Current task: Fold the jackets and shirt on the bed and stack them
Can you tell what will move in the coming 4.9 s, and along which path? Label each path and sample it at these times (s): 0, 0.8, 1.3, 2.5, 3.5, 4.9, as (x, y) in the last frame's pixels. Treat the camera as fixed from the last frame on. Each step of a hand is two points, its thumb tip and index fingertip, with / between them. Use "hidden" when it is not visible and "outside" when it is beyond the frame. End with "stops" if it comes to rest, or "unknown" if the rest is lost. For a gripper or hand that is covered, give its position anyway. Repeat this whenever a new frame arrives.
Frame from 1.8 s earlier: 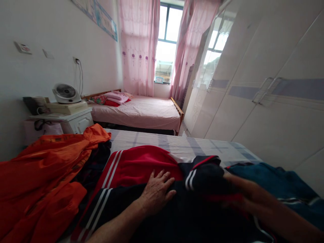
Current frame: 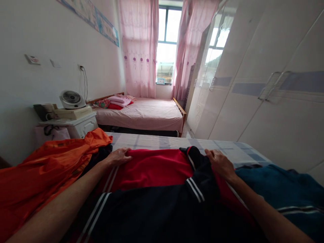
red, navy and white zip jacket: (162, 190) (169, 190) (166, 189) (175, 200) (179, 213) (188, 212)
left hand: (132, 157)/(133, 154) (140, 155)/(141, 153) (138, 151)/(134, 156) (115, 163)/(120, 164) (127, 189)/(130, 191) unknown
right hand: (206, 156)/(206, 156) (205, 160)/(205, 159) (204, 147)/(204, 148) (217, 155)/(217, 156) (226, 182)/(221, 179) (237, 202)/(234, 202)

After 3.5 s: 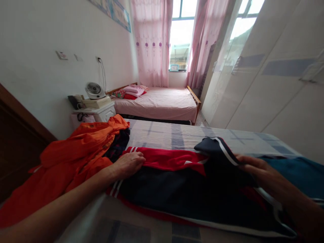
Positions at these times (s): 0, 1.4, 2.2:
red, navy and white zip jacket: (187, 186) (196, 188) (184, 185)
right hand: (236, 166)/(232, 163) (246, 185)/(243, 185) (226, 155)/(226, 157)

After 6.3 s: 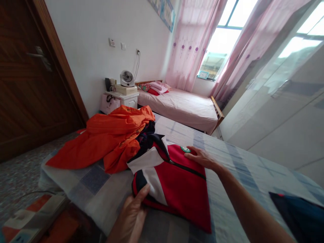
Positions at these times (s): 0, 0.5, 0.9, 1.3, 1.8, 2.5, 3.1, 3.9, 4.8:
red, navy and white zip jacket: (175, 179) (193, 171) (197, 191) (198, 192) (198, 192) (196, 193) (200, 189) (195, 191) (200, 188)
left hand: (149, 185)/(149, 177) (166, 145)/(166, 143) (179, 152)/(175, 145) (185, 149)/(182, 149) (185, 155)/(185, 144) (198, 147)/(194, 146) (190, 150)/(192, 147) (198, 139)/(195, 137) (188, 139)/(190, 134)
right hand: (186, 153)/(186, 148) (218, 159)/(213, 161) (233, 197)/(227, 195) (224, 174)/(218, 173) (233, 180)/(230, 171) (215, 162)/(216, 166) (225, 167)/(228, 162) (214, 154)/(215, 147) (229, 154)/(226, 153)

